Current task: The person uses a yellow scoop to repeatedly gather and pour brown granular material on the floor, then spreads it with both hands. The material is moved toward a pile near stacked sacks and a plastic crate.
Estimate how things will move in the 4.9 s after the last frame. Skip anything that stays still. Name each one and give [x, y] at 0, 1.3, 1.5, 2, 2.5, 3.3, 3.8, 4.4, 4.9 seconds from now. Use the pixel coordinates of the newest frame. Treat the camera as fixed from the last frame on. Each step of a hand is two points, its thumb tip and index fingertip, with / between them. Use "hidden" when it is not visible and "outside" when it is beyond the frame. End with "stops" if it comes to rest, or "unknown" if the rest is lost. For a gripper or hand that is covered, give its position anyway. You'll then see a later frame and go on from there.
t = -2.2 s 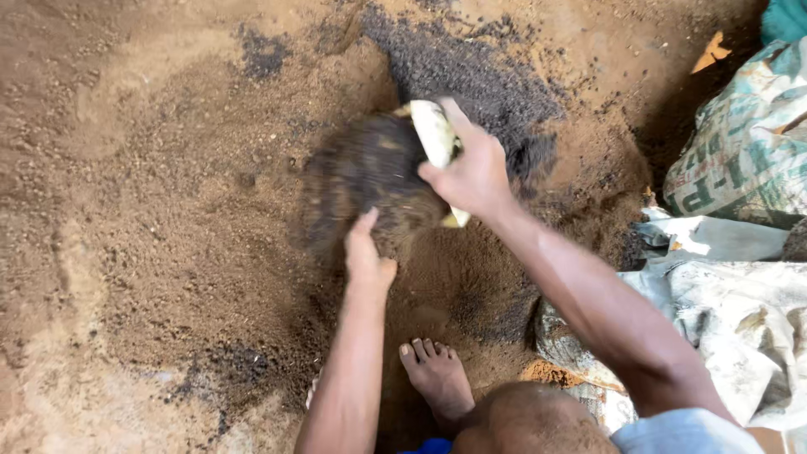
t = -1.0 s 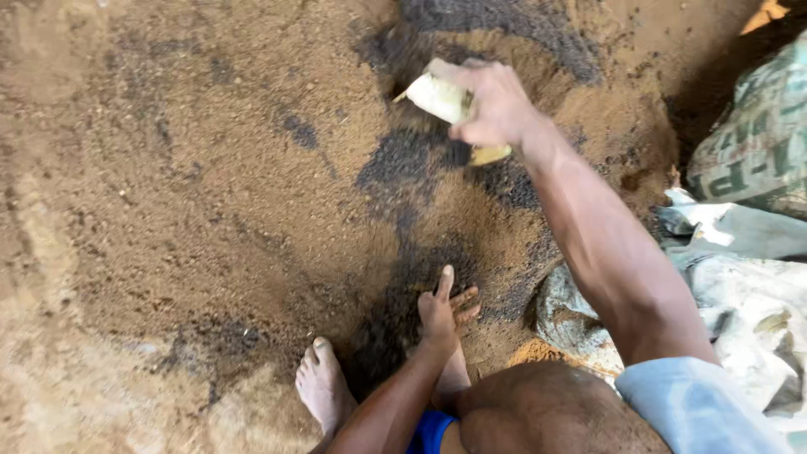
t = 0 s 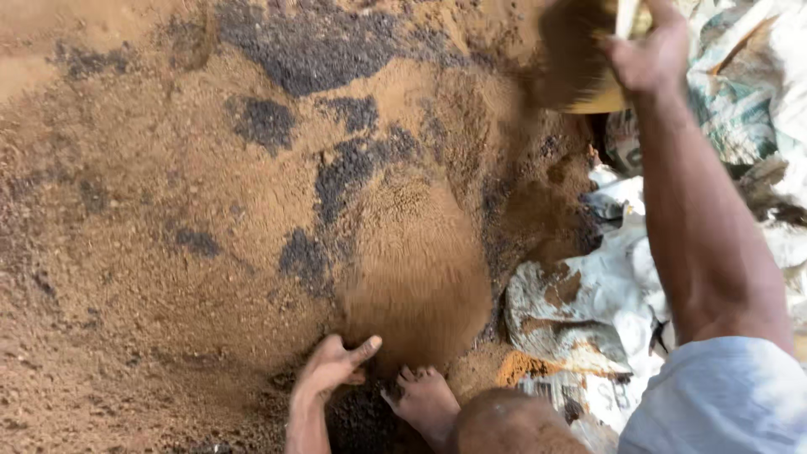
yellow plastic scoop: [599, 57] [401, 172] [224, 177] [601, 84] [555, 94] [560, 78] [598, 59] [438, 16] [461, 51]
pile of brown granular soil: [366, 227] [348, 233] [214, 270] [296, 230] stops
left hand: [377, 342]/[356, 358] [325, 284]/[356, 261] [167, 354]/[212, 285] [415, 304]/[418, 277] [487, 370]/[489, 366] [486, 371]/[474, 335] [480, 362]/[476, 338] [477, 352]/[479, 334] [480, 354]/[481, 333]
right hand: [598, 44]/[613, 2] [394, 179]/[378, 146] [258, 187]/[229, 85] [591, 71]/[634, 19] [565, 90]/[575, 37] [565, 61]/[587, 23] [570, 69]/[622, 29] [455, 35]/outside [491, 49]/[473, 17]

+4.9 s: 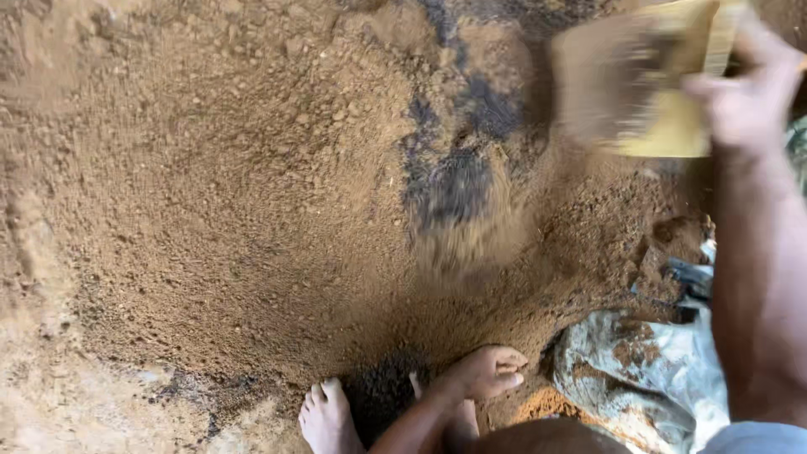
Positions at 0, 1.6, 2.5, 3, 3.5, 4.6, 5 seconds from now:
yellow plastic scoop: [649, 82] [652, 114] [502, 95] [639, 140] [639, 140] [642, 127] [646, 139]
grey-blue plastic piece: [691, 275] [691, 275] [691, 275] [691, 275] [736, 238] hidden hidden
left hand: [519, 383]/[522, 363] [211, 329]/[206, 316] [184, 296]/[140, 314] [482, 276]/[477, 267] [487, 288]/[487, 269] [512, 396]/[518, 376] [508, 387]/[515, 372]
right hand: [683, 91]/[680, 51] [687, 105]/[686, 67] [535, 139]/[575, 86] [676, 226]/[685, 198] [782, 209]/[758, 204] [669, 134]/[674, 108] [637, 155]/[684, 177]

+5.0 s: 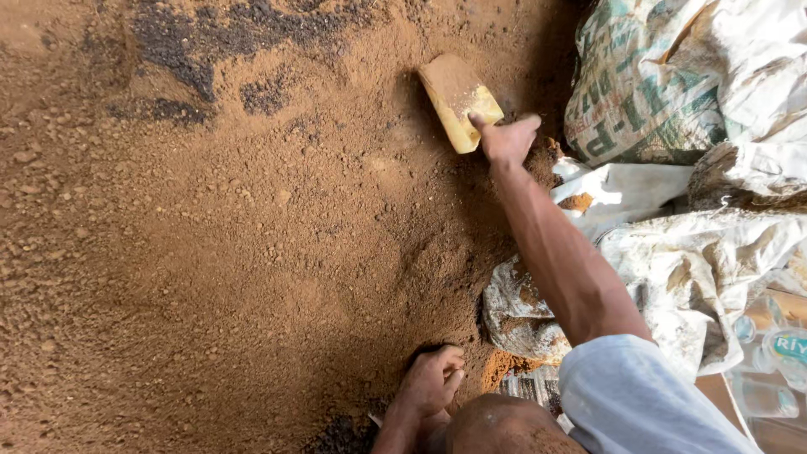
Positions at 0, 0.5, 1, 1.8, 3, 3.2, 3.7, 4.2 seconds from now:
yellow plastic scoop: [459, 102] [523, 28] [529, 51] [518, 105] [425, 192] [448, 148] [496, 140] [530, 159]
left hand: [461, 372]/[463, 354] [460, 369]/[463, 358] [468, 366]/[469, 357] [468, 359]/[468, 337] [395, 365]/[395, 392] [399, 379]/[400, 396] [436, 344]/[441, 337] [447, 341]/[442, 326]
right hand: [467, 114]/[516, 116] [546, 48]/outside [537, 82]/[563, 25] [531, 126]/[538, 75] [452, 173]/[454, 125] [463, 135]/[474, 71] [487, 140]/[520, 94] [536, 154]/[558, 89]

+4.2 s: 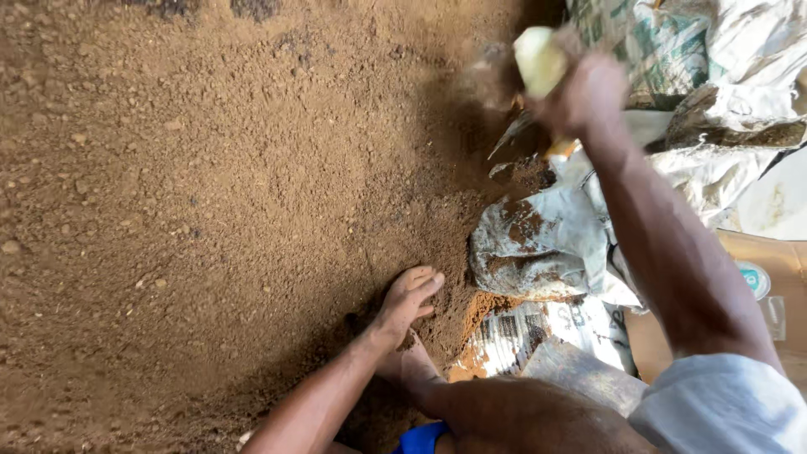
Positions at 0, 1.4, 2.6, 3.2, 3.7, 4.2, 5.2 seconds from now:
yellow plastic scoop: [540, 82] [467, 147] hidden [478, 272] [504, 156] [454, 155] [386, 193]
pile of brown granular soil: [240, 195] [240, 195] [240, 195] [240, 195] [228, 211] [193, 247] [193, 247]
left hand: [439, 277]/[429, 268] [411, 259]/[409, 252] [69, 361]/[124, 256] [425, 369]/[429, 352] [366, 231]/[341, 206] [441, 319]/[441, 278] [388, 262]/[375, 265]
right hand: [533, 91]/[561, 21] [475, 153]/[471, 92] unknown

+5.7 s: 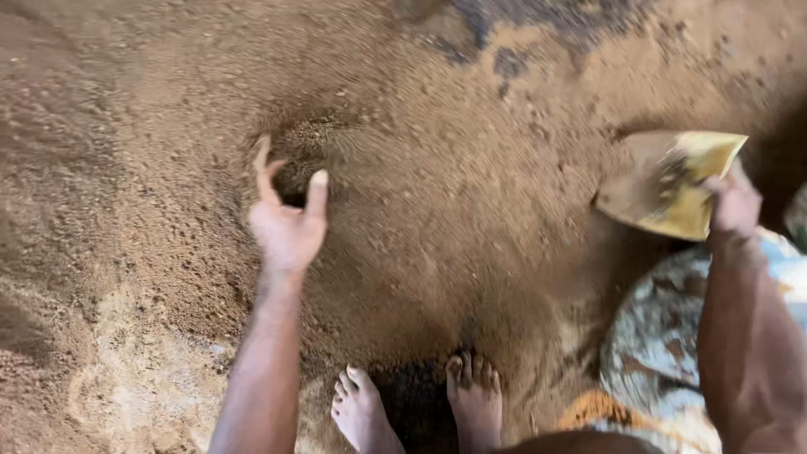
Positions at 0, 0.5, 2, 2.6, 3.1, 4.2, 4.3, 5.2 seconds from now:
yellow plastic scoop: [671, 183] [544, 147] [671, 169] stops
pile of brown granular soil: [403, 189] [368, 183] [335, 236] [335, 228] [369, 262] [331, 231] [328, 222] [338, 233]
left hand: [322, 180]/[270, 146] [283, 202]/[284, 205] [235, 299]/[267, 268] [300, 399]/[280, 389] [269, 283]/[290, 281] [171, 238]/[208, 242] [216, 224]/[250, 230] [84, 274]/[151, 227]
right hand: [697, 181]/[695, 160] [529, 167]/[526, 125] [397, 166]/[416, 163] [483, 97]/[480, 92] [451, 222]/[472, 209] [449, 117]/[468, 109] [400, 130]/[424, 116] [569, 98]/[546, 110]

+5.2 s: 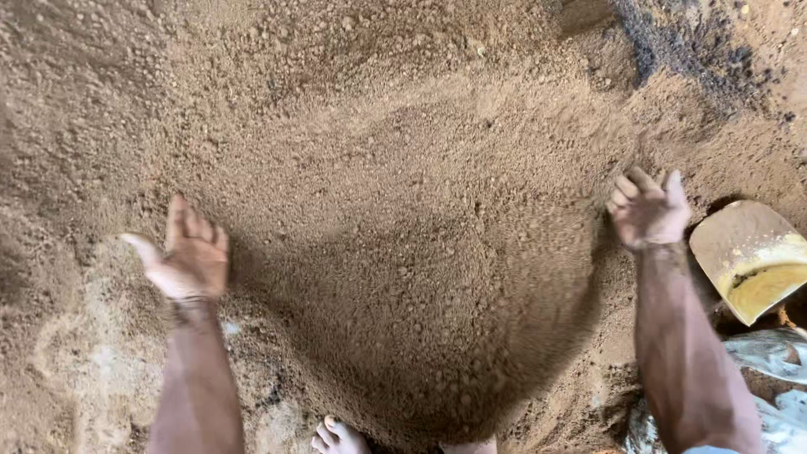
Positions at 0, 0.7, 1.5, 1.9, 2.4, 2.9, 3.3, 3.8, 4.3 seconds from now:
pile of brown granular soil: [422, 246] [441, 222] [433, 216] [444, 201] [444, 236] [435, 192] [440, 192] [434, 237] [428, 172]
left hand: [104, 217]/[186, 175] [368, 149]/[388, 169] [226, 116]/[269, 131] [377, 132]/[401, 157] [112, 150]/[198, 126] [292, 80]/[297, 92] [355, 137]/[368, 138] [157, 150]/[208, 143] [322, 57]/[329, 76]
right hand: [683, 162]/[637, 161] [496, 146]/[483, 129] [593, 119]/[603, 108] [501, 133]/[495, 120] [730, 138]/[671, 129] [531, 81]/[539, 87] [519, 92]/[500, 85] [660, 119]/[611, 128] [489, 53]/[501, 54]

